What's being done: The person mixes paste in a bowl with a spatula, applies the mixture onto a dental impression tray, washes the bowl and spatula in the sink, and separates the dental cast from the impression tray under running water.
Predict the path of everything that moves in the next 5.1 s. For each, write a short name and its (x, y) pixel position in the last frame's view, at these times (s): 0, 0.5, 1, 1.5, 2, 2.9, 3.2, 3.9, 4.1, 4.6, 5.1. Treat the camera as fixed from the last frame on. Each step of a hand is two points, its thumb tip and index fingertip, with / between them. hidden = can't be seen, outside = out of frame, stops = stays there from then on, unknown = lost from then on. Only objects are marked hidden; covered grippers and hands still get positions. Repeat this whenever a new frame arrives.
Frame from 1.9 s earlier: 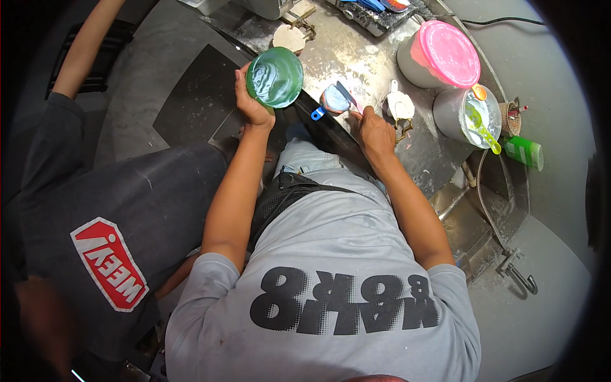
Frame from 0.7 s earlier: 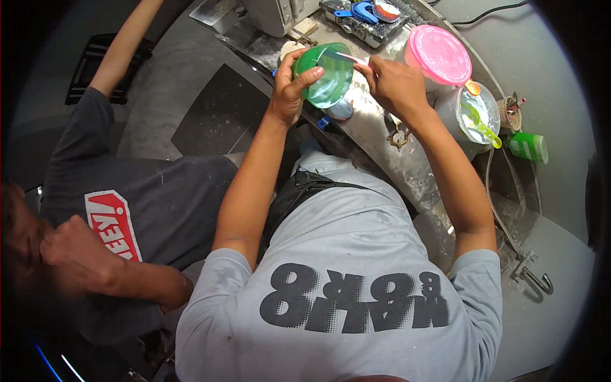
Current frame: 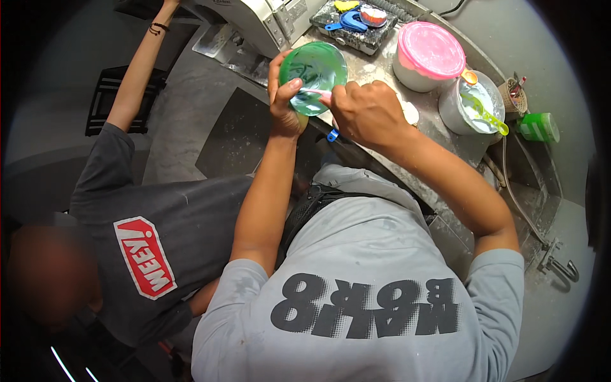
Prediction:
green mixing bowl: (313, 76) (310, 70) (312, 98) (303, 105) (299, 64) (323, 85) (294, 104) (285, 121) (288, 121) (291, 120) (294, 118)
pink spatula: (320, 93) (342, 67) (331, 129) (363, 113) (340, 114) (354, 127) (369, 122) (368, 122) (366, 127) (364, 121) (368, 122)
left hand: (297, 79)/(299, 49) (314, 75)/(300, 42) (274, 88)/(295, 75) (273, 96)/(291, 88) (270, 52)/(280, 53) (314, 72)/(305, 69) (279, 93)/(276, 91) (269, 111)/(268, 111) (271, 110)/(271, 111) (276, 108)/(275, 110) (277, 106)/(279, 107)
right hand: (336, 84)/(355, 89) (341, 68)/(360, 83) (340, 124)/(351, 152) (366, 124)/(365, 136) (351, 134)/(357, 117) (369, 126)/(357, 144) (373, 132)/(377, 137) (371, 133)/(375, 135) (370, 136)/(375, 138) (367, 130)/(373, 133) (370, 128)/(374, 132)

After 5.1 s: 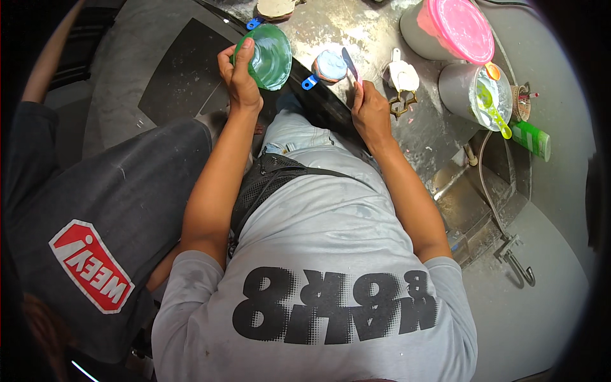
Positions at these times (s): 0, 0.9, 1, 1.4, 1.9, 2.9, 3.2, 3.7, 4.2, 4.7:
green mixing bowl: (264, 57) (293, 67) (292, 79) (260, 93) (291, 83) (347, 137) (298, 141) (312, 112) (307, 92) (253, 73)
pink spatula: (355, 74) (308, 92) (314, 107) (270, 120) (318, 99) (387, 147) (343, 136) (327, 109) (333, 95) (355, 85)
left hand: (243, 40)/(246, 42) (257, 44)/(287, 42) (259, 51)/(295, 51) (231, 70)/(280, 70) (253, 63)/(284, 56) (336, 71)/(372, 89) (256, 101)/(300, 96) (296, 76)/(317, 80) (313, 86)/(303, 65) (234, 67)/(236, 55)
right hand: (357, 82)/(360, 86) (320, 106)/(328, 93) (312, 132)/(323, 99) (347, 127)/(367, 99) (322, 108)/(332, 100) (432, 74)/(373, 77) (443, 129)/(433, 117) (353, 126)/(362, 110) (345, 104)/(347, 100) (359, 101)/(359, 106)

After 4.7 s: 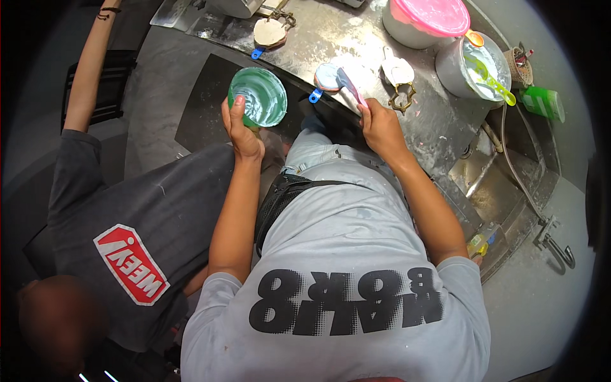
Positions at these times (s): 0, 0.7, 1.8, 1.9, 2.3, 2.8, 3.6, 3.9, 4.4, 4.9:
green mixing bowl: (258, 97) (262, 105) (262, 107) (263, 109) (276, 105) (346, 120) (471, 150) (498, 185) (497, 198) (488, 184)
pink spatula: (353, 91) (354, 88) (354, 81) (355, 83) (361, 99) (376, 116) (496, 139) (516, 174) (512, 187) (502, 178)
metal faucet handle: (538, 241) (538, 241) (538, 241) (538, 241) (538, 241) (536, 232) (533, 223) (534, 225) (536, 236) (536, 236)
left hand: (240, 95)/(242, 85) (242, 102)/(249, 95) (241, 102)/(253, 97) (241, 103)/(255, 98) (254, 96)/(269, 93) (325, 87)/(362, 89) (479, 104)/(494, 129) (513, 152)/(514, 172) (511, 185)/(501, 193) (502, 170)/(497, 172)
right hand: (359, 105)/(362, 110) (359, 101)/(367, 107) (376, 97)/(374, 94) (377, 98)/(376, 96) (370, 107)/(370, 101) (505, 184)/(513, 158) (531, 214)/(538, 228) (529, 216)/(536, 224) (520, 191)/(515, 188) (492, 172)/(496, 169)

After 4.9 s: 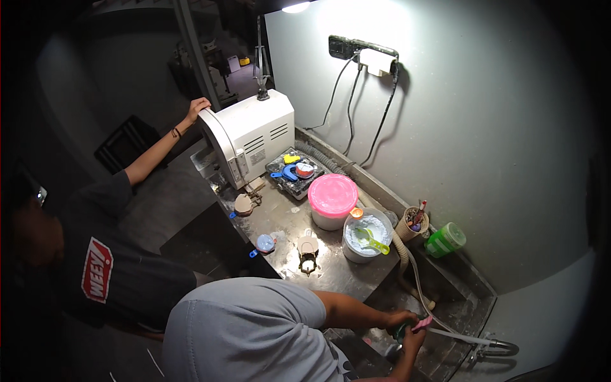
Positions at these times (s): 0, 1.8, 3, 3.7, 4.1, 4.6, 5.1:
green mixing bowl: (403, 332) (386, 314) (385, 308) (387, 318) (370, 336) (352, 354) (350, 350)
pink spatula: (421, 325) (401, 310) (393, 305) (411, 334) (431, 355) (484, 348) (478, 359)
metal faucet handle: (473, 358) (473, 358) (473, 358) (473, 358) (473, 358) (479, 367) (478, 370)
left hand: (415, 316)/(414, 320) (390, 304)/(388, 304) (389, 297)/(383, 291) (395, 304)/(396, 301) (379, 320)/(379, 328) (365, 340)/(365, 338) (351, 323)/(355, 313)
right hand: (409, 322)/(415, 319) (394, 306)/(389, 304) (389, 308)/(384, 309) (415, 337)/(412, 345) (432, 357)/(436, 360) (484, 353)/(488, 351) (483, 360)/(483, 360)

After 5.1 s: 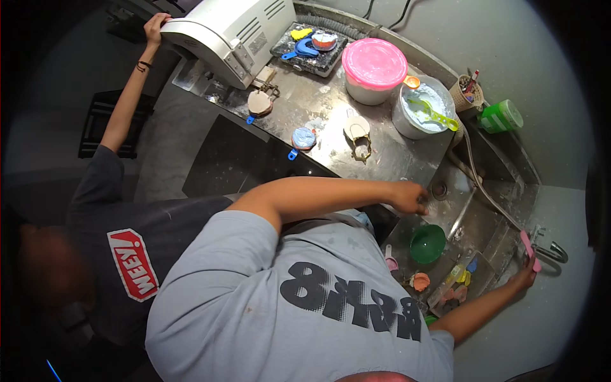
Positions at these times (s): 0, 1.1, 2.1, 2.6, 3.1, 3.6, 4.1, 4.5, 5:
pink spatula: (530, 250) (443, 247) (431, 242) (434, 253) stops
impression tray with light blue paste: (304, 139) (302, 140) (292, 138) (235, 118) (236, 116) (238, 112) (235, 103) stops
impression tray with beige dental cast: (259, 103) (259, 103) (259, 103) (259, 103) (256, 107) (261, 103) (356, 90) (455, 135) (501, 185)
left hand: (426, 212)/(424, 197) (290, 155)/(294, 153) (282, 151)/(285, 149) (234, 132)/(235, 130) (233, 128)/(234, 126) (229, 124)/(233, 122) (320, 118)/(331, 93) (439, 104)/(454, 126) (498, 160)/(498, 174)
right hand: (533, 253)/(532, 252) (444, 251)/(451, 255) (430, 252)/(443, 252) (325, 141)/(334, 122) (260, 108)/(259, 93) (263, 117)/(269, 89) (347, 112)/(376, 85) (508, 194)/(515, 187) (522, 252)/(527, 254)

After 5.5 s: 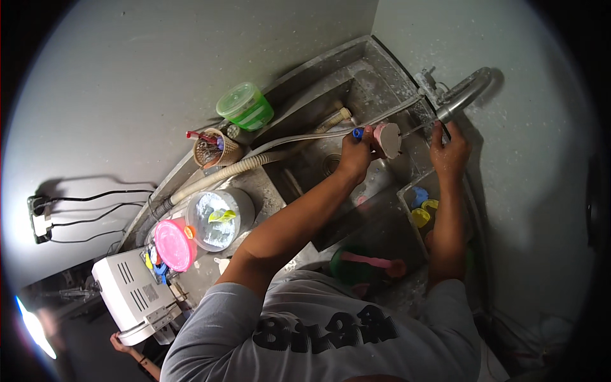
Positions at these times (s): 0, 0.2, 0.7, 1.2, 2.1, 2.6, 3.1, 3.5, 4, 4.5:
impression tray with beige dental cast: (386, 140) (398, 144) (396, 151) (399, 151) (399, 151) (395, 152) stops
left hand: (369, 123)/(379, 129) (382, 124)/(391, 133) (379, 128)/(386, 140) (384, 126)/(389, 139) (388, 126)/(388, 143) (382, 127)/(386, 143) (375, 133)/(384, 140) (374, 135)/(381, 139) (372, 135)/(379, 139) (372, 137)/(378, 144)
right hand: (441, 123)/(448, 109) (444, 126)/(450, 111) (396, 167)/(404, 130) (399, 166)/(410, 132) (399, 168)/(410, 137) (394, 169)/(409, 135) (389, 164)/(411, 133) (390, 165)/(415, 133) (389, 167)/(414, 134) (386, 165)/(407, 137)

